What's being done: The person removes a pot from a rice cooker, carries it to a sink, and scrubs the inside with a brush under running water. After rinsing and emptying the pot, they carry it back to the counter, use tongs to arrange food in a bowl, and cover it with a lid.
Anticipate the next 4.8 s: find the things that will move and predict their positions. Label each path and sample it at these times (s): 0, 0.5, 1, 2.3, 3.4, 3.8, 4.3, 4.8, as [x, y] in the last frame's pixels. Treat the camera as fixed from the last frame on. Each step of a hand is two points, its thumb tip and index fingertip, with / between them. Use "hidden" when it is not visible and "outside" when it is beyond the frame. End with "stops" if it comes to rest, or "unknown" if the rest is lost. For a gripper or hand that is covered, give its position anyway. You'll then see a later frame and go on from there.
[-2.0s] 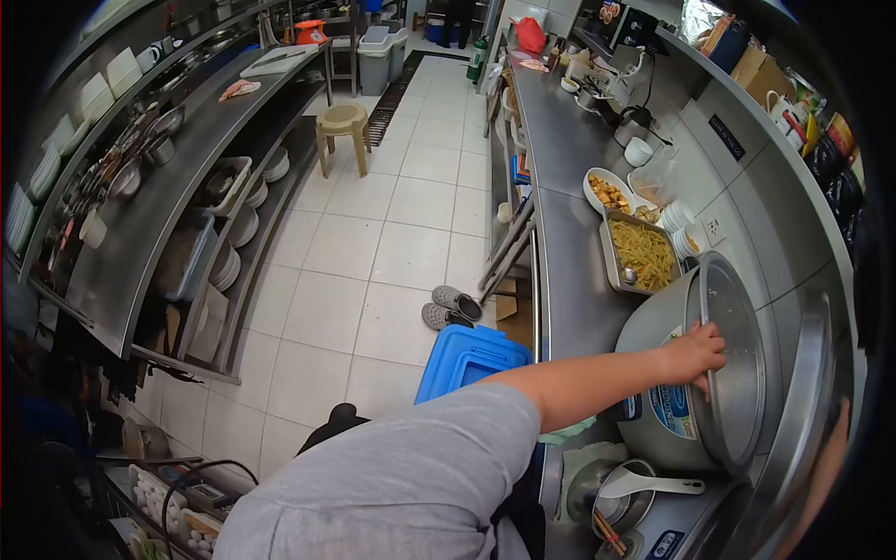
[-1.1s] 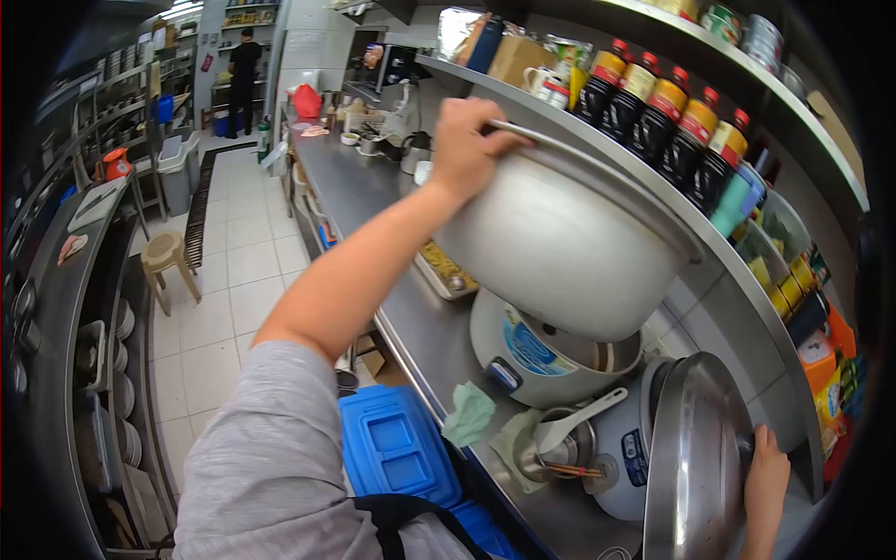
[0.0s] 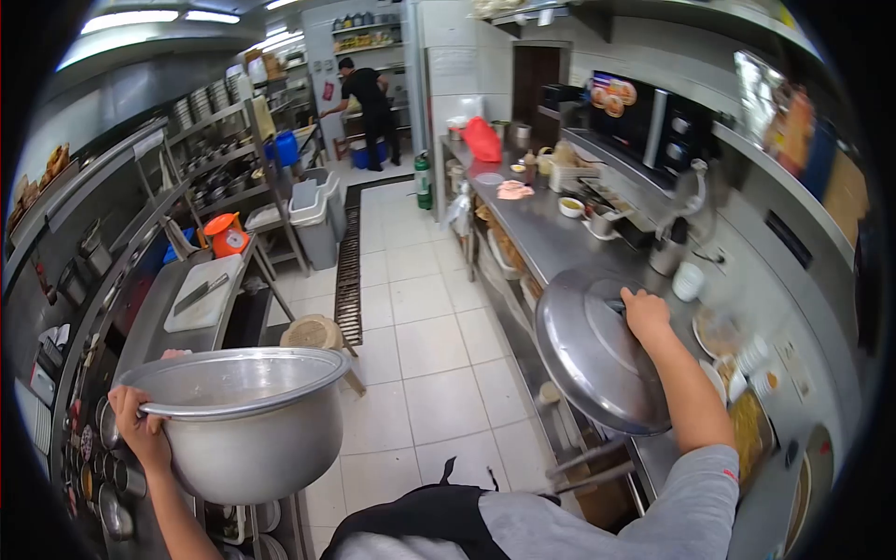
large aluminum rice cooker pot: [241, 417] hidden hidden [334, 113] [329, 97] [324, 95] [314, 98] [297, 105]

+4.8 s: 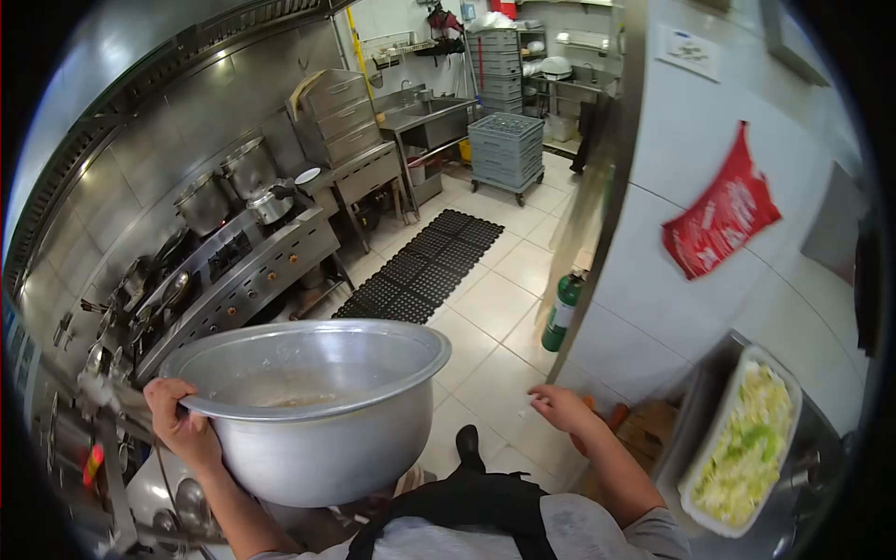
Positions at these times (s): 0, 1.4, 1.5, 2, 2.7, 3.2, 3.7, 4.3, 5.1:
large aluminum rice cooker pot: [308, 406] [432, 94] [440, 89] [441, 78] [426, 91] [426, 109] [425, 117] [424, 104] [421, 106]
bamboo scrub brush: hidden hidden hidden hidden hidden hidden [381, 51] [381, 51] [411, 91]
left hand: [206, 394]/[190, 389] [418, 82]/[414, 82] [423, 85]/[421, 82] [428, 92]/[427, 87] [413, 100]/[415, 97] [423, 112]/[425, 113] [427, 122]/[427, 123] [420, 111]/[419, 110] [421, 114]/[421, 114]
right hand: [537, 406]/[535, 397] [476, 108]/[471, 113] [484, 99]/[482, 103] [469, 69]/[470, 70] [440, 81]/[441, 83] [446, 105]/[446, 108] [408, 99]/[405, 98] [410, 62]/[409, 62] [418, 43]/[418, 39]

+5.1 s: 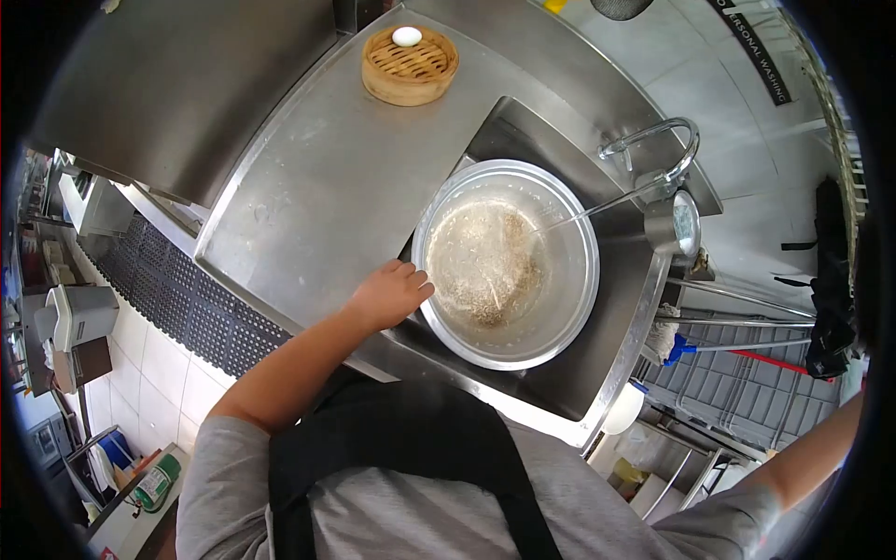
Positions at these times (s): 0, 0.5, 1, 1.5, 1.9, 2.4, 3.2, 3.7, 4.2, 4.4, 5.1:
bamboo scrub brush: [649, 176] [526, 279] [521, 256] [470, 265] [489, 230] [496, 199] [551, 260] [489, 297] [512, 246] [470, 282] [467, 274]
left hand: [416, 293]/[421, 288] [424, 327]/[435, 308] [438, 332]/[444, 305] [440, 329]/[443, 305] [439, 327]/[444, 303] [441, 329]/[444, 303] [458, 282]/[461, 249] [432, 285]/[424, 258] [429, 267]/[419, 251] [438, 312]/[437, 316] [432, 257]/[422, 234]

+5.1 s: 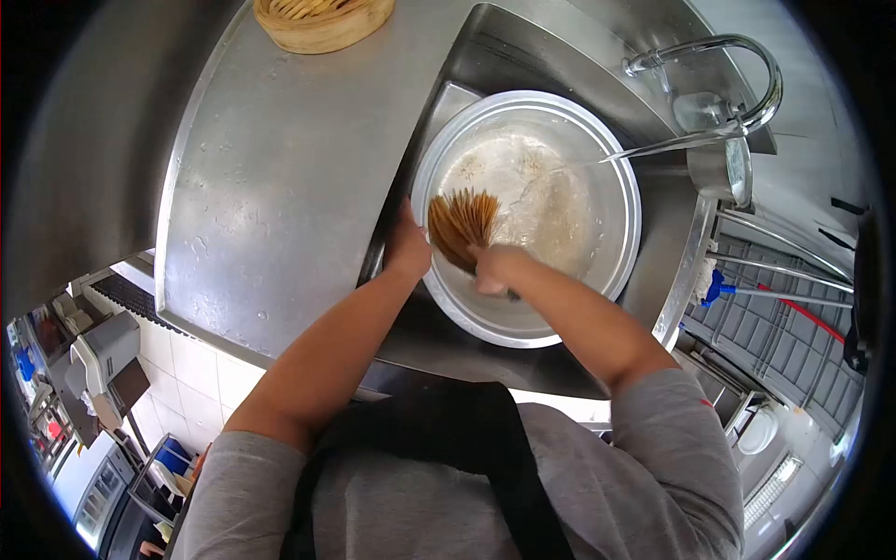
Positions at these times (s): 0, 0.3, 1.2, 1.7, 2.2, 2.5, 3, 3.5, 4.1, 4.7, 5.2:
bamboo scrub brush: [469, 241] [467, 239] [516, 195] [508, 248] [511, 270] [526, 241] [476, 244] [511, 197] [496, 202] [485, 312] [609, 203]
left hand: [421, 229]/[405, 200] [421, 227]/[402, 195] [437, 280]/[417, 257] [450, 292]/[434, 283] [432, 275]/[420, 257] [426, 256]/[407, 235] [418, 234]/[404, 201] [418, 234]/[404, 200] [418, 239]/[404, 203] [414, 219]/[406, 196] [418, 226]/[405, 198]
right hand: [491, 274]/[479, 247] [487, 275]/[478, 244] [526, 242]/[518, 229] [508, 284]/[509, 266] [542, 307]/[536, 262] [537, 285]/[531, 249] [484, 270]/[480, 235] [498, 244]/[492, 215] [492, 236]/[501, 218] [491, 333]/[487, 301] [630, 227]/[632, 207]

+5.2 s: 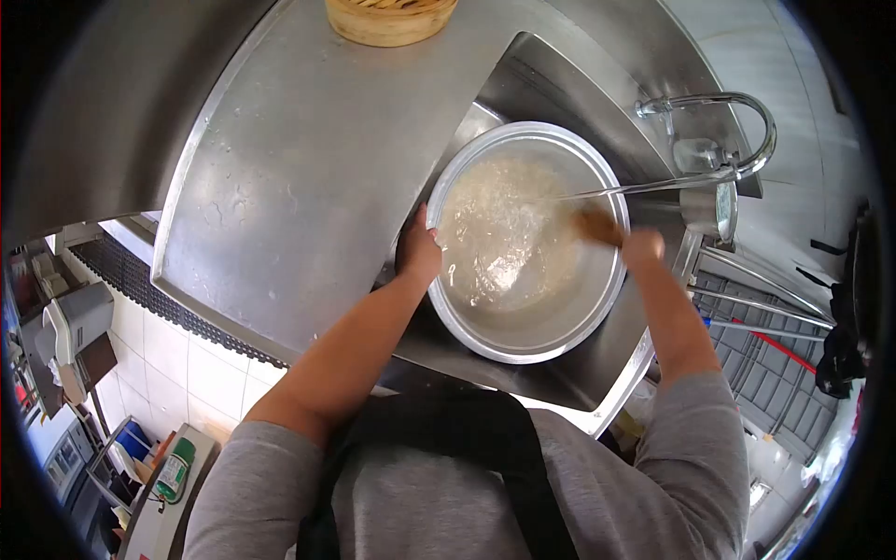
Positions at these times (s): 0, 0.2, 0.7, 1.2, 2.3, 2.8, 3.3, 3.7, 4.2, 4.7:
large aluminum rice cooker pot: [528, 242] [528, 242] [533, 231] [532, 237] [536, 228] stops
bamboo scrub brush: [605, 230] [503, 326] [553, 182] [539, 167] [507, 230] [520, 195] [483, 241] [498, 260] [518, 247] [514, 210]
left hand: [429, 229]/[419, 201] [430, 232]/[420, 201] [431, 223]/[413, 201] [434, 271]/[422, 253] [438, 249]/[427, 222] [437, 248]/[430, 223] [442, 247]/[433, 222] [439, 246]/[431, 222] [437, 247]/[427, 224] [437, 248]/[423, 219]
right hand: [622, 253]/[625, 235] [503, 337]/[510, 329] [562, 165]/[547, 167] [549, 147]/[532, 152] [540, 252]/[526, 222] [528, 226]/[529, 195] [493, 280]/[485, 241] [503, 289]/[511, 245] [513, 271]/[525, 243] [503, 214]/[515, 199]

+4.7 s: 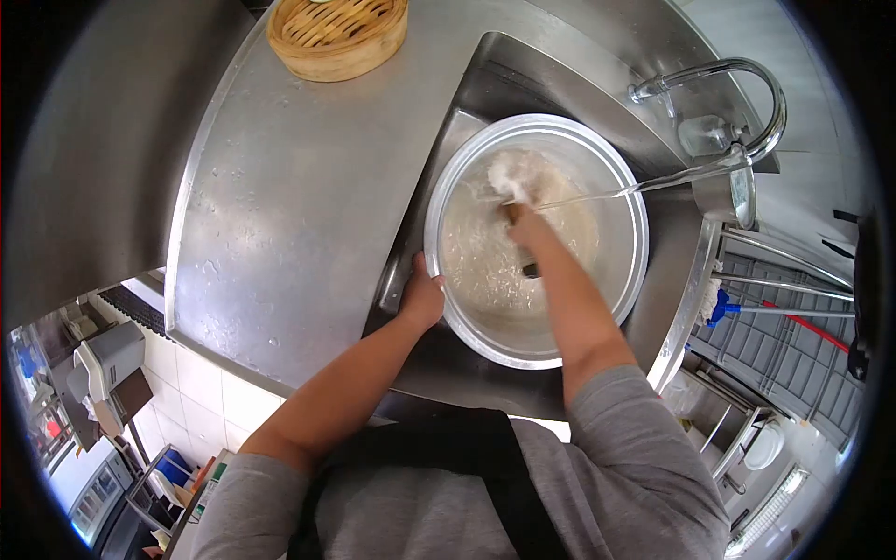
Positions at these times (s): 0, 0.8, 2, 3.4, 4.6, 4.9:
large aluminum rice cooker pot: [536, 241] [559, 257] [700, 339] [590, 280] [534, 248] [536, 245]
bamboo scrub brush: [518, 221] [486, 249] [662, 364] [588, 275] [479, 244] [572, 236]
left hand: [437, 274]/[420, 245] [468, 289]/[465, 285] [706, 340]/[706, 319] [502, 293]/[501, 260] [450, 320]/[422, 299] [456, 316]/[433, 297]
right hand: [507, 226]/[519, 208] [497, 300]/[503, 244] [668, 334]/[642, 335] [589, 312]/[585, 269] [488, 281]/[484, 238] [560, 263]/[578, 235]

